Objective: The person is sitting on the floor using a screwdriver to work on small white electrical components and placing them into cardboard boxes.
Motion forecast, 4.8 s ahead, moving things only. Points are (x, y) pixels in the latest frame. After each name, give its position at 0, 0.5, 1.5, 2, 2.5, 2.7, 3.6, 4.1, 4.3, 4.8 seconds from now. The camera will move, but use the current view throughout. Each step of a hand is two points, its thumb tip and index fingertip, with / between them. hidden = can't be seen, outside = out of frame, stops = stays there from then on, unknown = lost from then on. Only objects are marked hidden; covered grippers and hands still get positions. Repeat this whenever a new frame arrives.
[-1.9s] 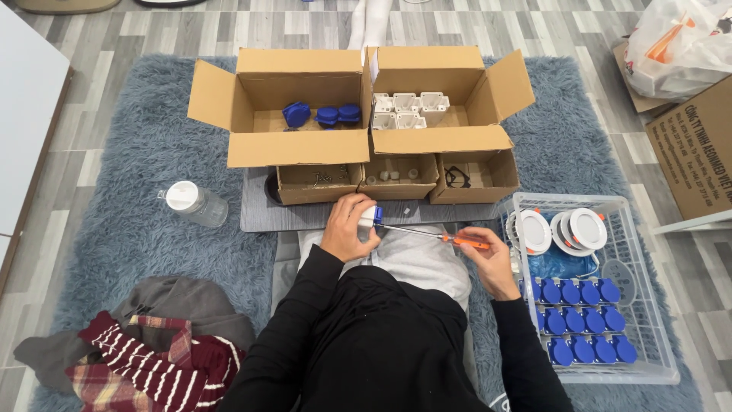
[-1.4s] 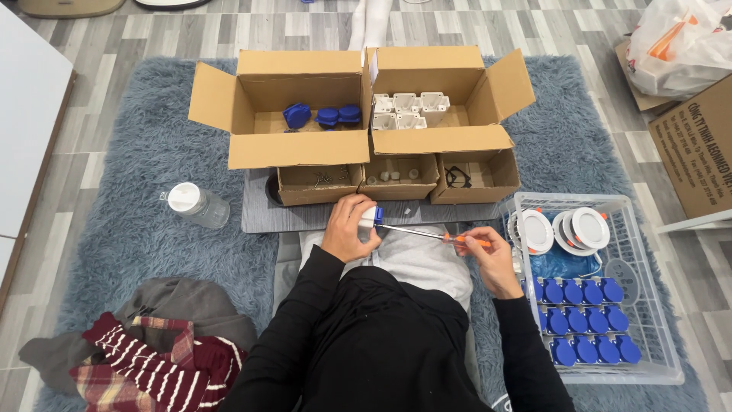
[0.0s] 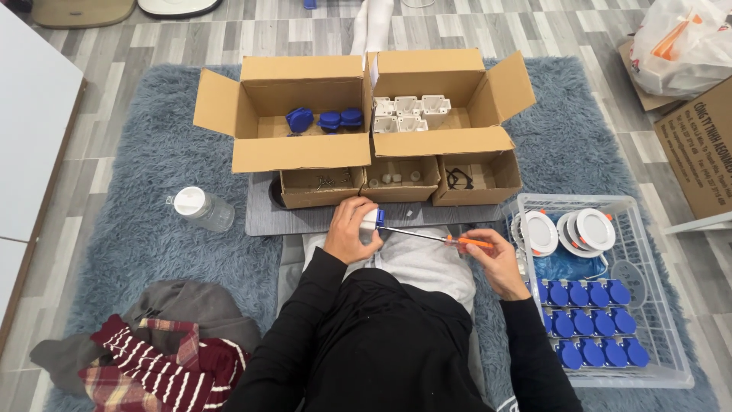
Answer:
right hand: (465, 244)/(467, 230) (470, 238)/(468, 229) (466, 246)/(467, 229) (468, 244)/(469, 232) (458, 250)/(466, 230) (476, 230)/(461, 233) (468, 239)/(466, 233) stops

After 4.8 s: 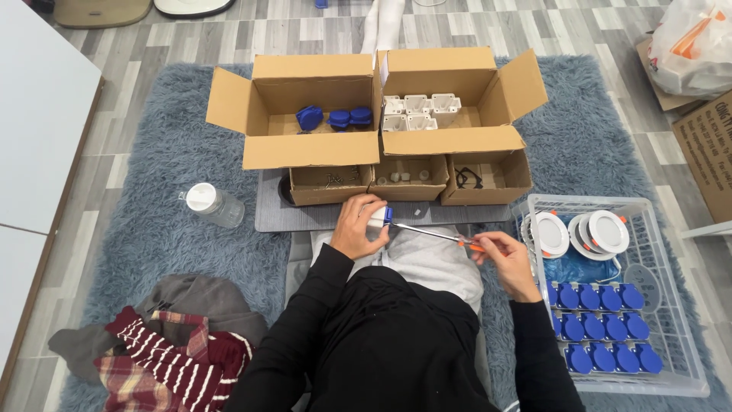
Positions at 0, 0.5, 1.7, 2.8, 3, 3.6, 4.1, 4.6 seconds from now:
orange-handled screwdriver: (452, 239) (454, 240) (459, 226) (454, 238) (453, 238) (449, 239) stops
left hand: (386, 226)/(385, 201) (391, 221)/(393, 216) (384, 233)/(384, 203) (390, 230)/(386, 224) (390, 229)/(386, 224) (390, 224)/(386, 220) stops
right hand: (481, 238)/(474, 234) (489, 242)/(480, 237) (499, 238)/(495, 226) (490, 238)/(484, 231) (488, 237)/(483, 230) (473, 248)/(473, 230) (471, 249)/(473, 238) (475, 243)/(477, 232)

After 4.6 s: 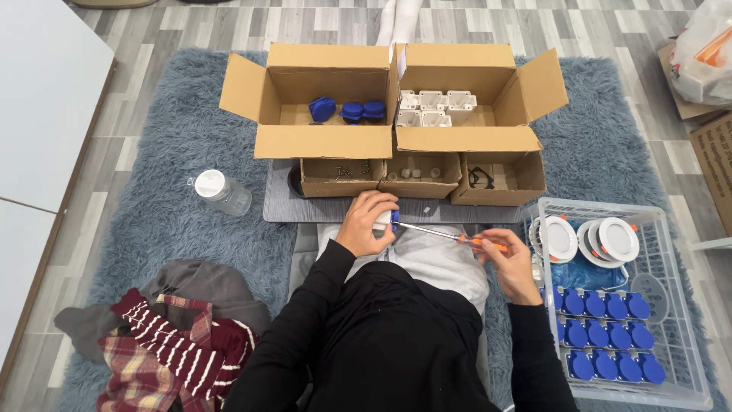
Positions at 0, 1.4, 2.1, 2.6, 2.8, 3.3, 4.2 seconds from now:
orange-handled screwdriver: (455, 237) (455, 238) (456, 233) (461, 233) (462, 233) (470, 228) (466, 223)
left hand: (391, 226)/(398, 209) (389, 225)/(397, 207) (392, 223)/(397, 205) (396, 214)/(401, 205) (396, 212)/(399, 209) (349, 174)/(349, 176) (395, 221)/(396, 195)
right hand: (482, 240)/(484, 228) (484, 229)/(473, 230) (476, 245)/(481, 231) (484, 244)/(486, 234) (489, 243)/(490, 233) (498, 241)/(497, 229) (510, 227)/(504, 220)

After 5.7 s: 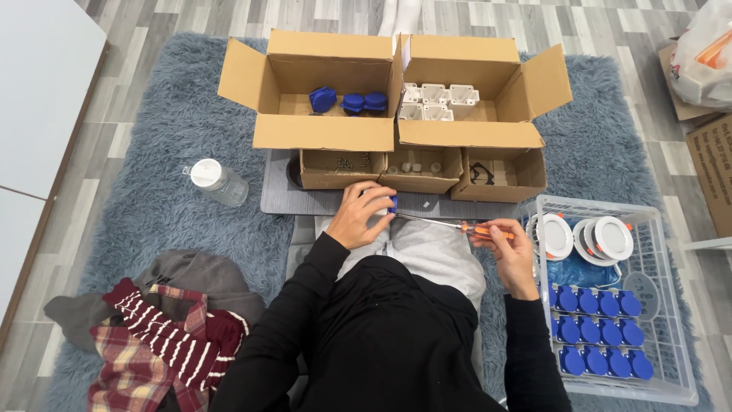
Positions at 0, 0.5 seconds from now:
right hand: (496, 227)/(492, 221) (478, 237)/(481, 225)

